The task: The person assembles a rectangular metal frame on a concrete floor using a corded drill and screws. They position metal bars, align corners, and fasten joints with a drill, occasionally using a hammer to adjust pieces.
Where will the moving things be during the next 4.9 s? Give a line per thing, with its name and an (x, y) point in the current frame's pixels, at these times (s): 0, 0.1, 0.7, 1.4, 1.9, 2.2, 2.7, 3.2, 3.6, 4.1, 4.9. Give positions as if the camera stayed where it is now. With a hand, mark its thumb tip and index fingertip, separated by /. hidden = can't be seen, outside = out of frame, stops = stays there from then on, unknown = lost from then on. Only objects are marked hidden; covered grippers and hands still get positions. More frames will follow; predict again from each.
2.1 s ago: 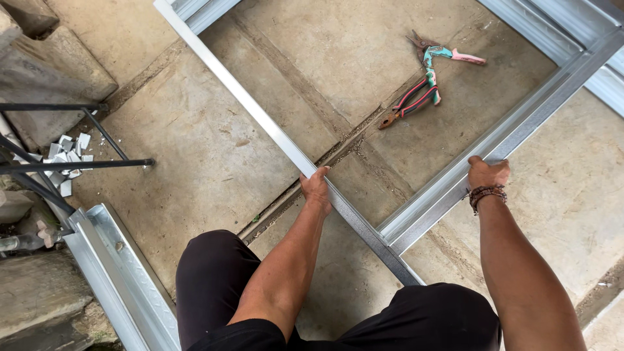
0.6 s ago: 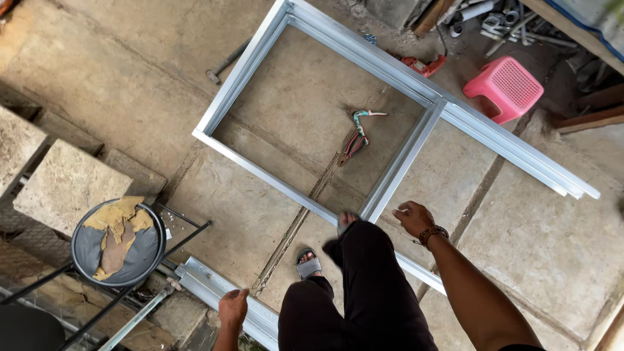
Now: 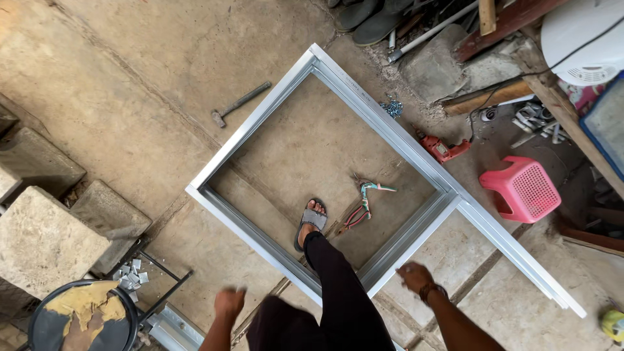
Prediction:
rectangular metal frame: (322, 180) (322, 180) (322, 180) (356, 150) (344, 149) (309, 111) (308, 116) (320, 107) (315, 103) (292, 123) (290, 127)
left hand: (250, 279)/(241, 287) (259, 244)/(252, 245) (296, 189)/(281, 188) (334, 62)/(300, 53) (332, 76)/(302, 67) (318, 70)/(294, 62) (288, 109)/(286, 106) (305, 101)/(290, 102) (319, 75)/(304, 82) (331, 64)/(308, 78) (330, 66)/(311, 77)
right hand: (388, 265)/(393, 266) (389, 242)/(393, 243) (349, 210)/(361, 210) (369, 111)/(377, 94) (367, 116)/(381, 97) (363, 122)/(374, 114) (366, 108)/(370, 95) (328, 84)/(330, 74) (328, 77)/(325, 65) (328, 77)/(327, 65) (325, 75)/(321, 68)

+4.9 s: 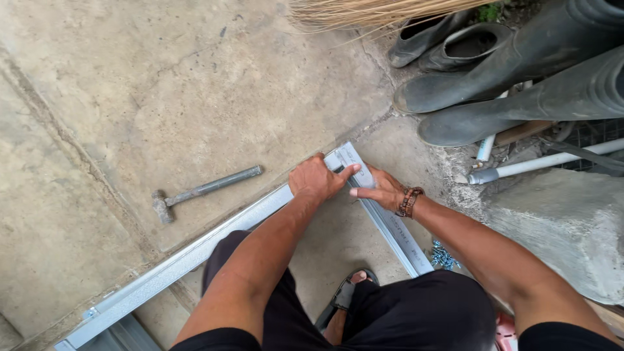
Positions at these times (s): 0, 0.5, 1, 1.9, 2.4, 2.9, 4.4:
rectangular metal frame: (285, 197) (283, 199) (274, 204) (289, 197) (286, 196) stops
metal hammer: (203, 189) (203, 189) (203, 189) (311, 117) (393, 169) (384, 158) (415, 175)
right hand: (348, 191)/(346, 162) (368, 134)/(364, 108) (262, 135)/(266, 121) (365, 151)/(357, 128) (407, 198)/(419, 203) (406, 187)/(411, 179) (418, 188)/(415, 162)

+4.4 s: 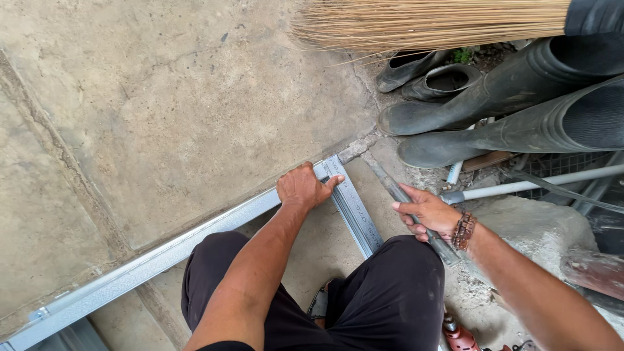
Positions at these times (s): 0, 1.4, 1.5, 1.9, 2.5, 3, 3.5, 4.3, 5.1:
rectangular metal frame: (265, 202) (257, 208) (257, 207) (254, 209) (259, 206) (256, 205) (253, 212) (244, 216) (369, 249)
metal hammer: (395, 191) (394, 195) (396, 196) (375, 198) (385, 188) (374, 178) stops
left hand: (346, 180)/(312, 183) (330, 185)/(297, 172) (328, 186)/(295, 173) (326, 188)/(292, 175) (333, 184)/(300, 171) (342, 190)/(306, 181) (345, 197)/(312, 187) (340, 185)/(312, 185) (322, 174)/(294, 166)
right hand: (397, 203)/(395, 180) (387, 213)/(388, 186) (388, 213)/(390, 186) (373, 221)/(372, 195) (384, 209)/(381, 181) (368, 196)/(371, 174) (336, 195)/(342, 172) (335, 177)/(335, 164) (463, 350)/(465, 347)

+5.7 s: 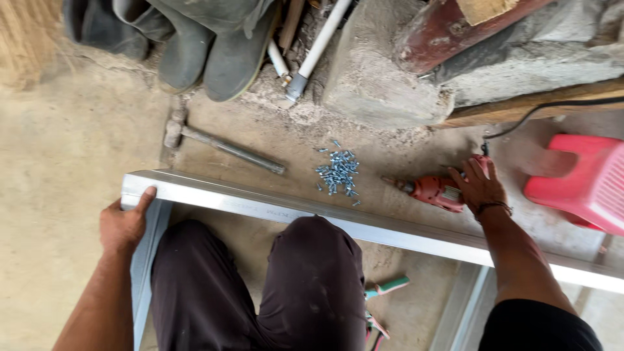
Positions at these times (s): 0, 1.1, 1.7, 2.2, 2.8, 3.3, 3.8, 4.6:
rectangular metal frame: (268, 208) (130, 245) (130, 245) (130, 245) (130, 245) (130, 245) (130, 245) (145, 264)
red corded drill: (441, 191) (470, 221) (307, 168) (266, 184) (240, 180) (222, 175) (214, 182) (151, 161)
small metal screw: hidden hidden (191, 145) (164, 152) (139, 159) (134, 159) (160, 157) (121, 185)
left hand: (154, 190)/(136, 201) (327, 154)/(328, 152) (178, 144)/(181, 142) (155, 154)/(163, 145) (136, 160)/(136, 160) (133, 160)/(131, 162) (162, 160)/(161, 161) (196, 163)/(166, 191)
right hand: (460, 193)/(450, 166) (497, 265)/(510, 236) (358, 203)/(351, 179) (322, 218)/(318, 192) (300, 209)/(291, 182) (284, 202)/(277, 191) (273, 224)/(263, 191) (217, 182)/(219, 168)

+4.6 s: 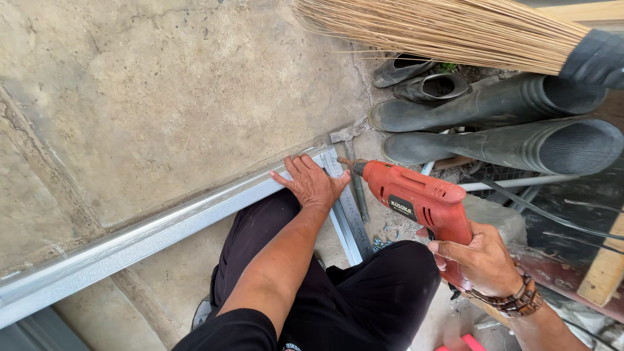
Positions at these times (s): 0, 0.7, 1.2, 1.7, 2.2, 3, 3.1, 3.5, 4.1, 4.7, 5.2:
red corded drill: (414, 199) (433, 227) (420, 237) (406, 212) (409, 207) (402, 204) (402, 203) (403, 200) (404, 198) (402, 189) (399, 190)
small metal screw: (334, 158) (341, 177) (337, 184) (329, 168) (332, 165) (331, 163) stops
left hand: (350, 175)/(304, 161) (351, 193)/(308, 176) (352, 191)/(309, 175) (356, 183)/(313, 169) (360, 181)/(315, 166) (361, 186)/(317, 167) (362, 186)/(317, 167) (362, 184)/(317, 166) stops
right hand: (435, 247)/(425, 232) (447, 263)/(446, 248) (437, 265)/(440, 245) (427, 260)/(429, 231) (429, 254)/(431, 236) (418, 245)/(431, 251) (418, 240)/(424, 245) (416, 240)/(429, 252) (422, 240)/(434, 250) (425, 229)/(426, 236) (421, 233)/(429, 238)

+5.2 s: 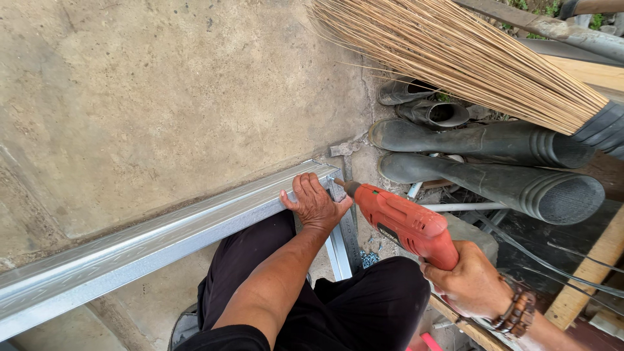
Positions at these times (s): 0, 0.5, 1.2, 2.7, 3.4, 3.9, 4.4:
rectangular metal frame: (252, 204) (252, 204) (250, 202) (248, 205) (244, 198) (267, 172) (272, 170)
red corded drill: (402, 220) (402, 221) (401, 218) (386, 231) (440, 241) (385, 220) (361, 203)
left hand: (352, 197)/(312, 175) (353, 198)/(313, 176) (353, 198)/(312, 176) (342, 192)/(309, 177) (342, 193)/(300, 165) (257, 190)/(243, 169) (254, 188)/(246, 171)
right hand: (422, 267)/(429, 273) (423, 265)/(437, 275) (425, 263)/(424, 267) (428, 267)/(426, 249) (452, 290)/(461, 264) (392, 247)/(405, 228) (368, 236)/(379, 212)

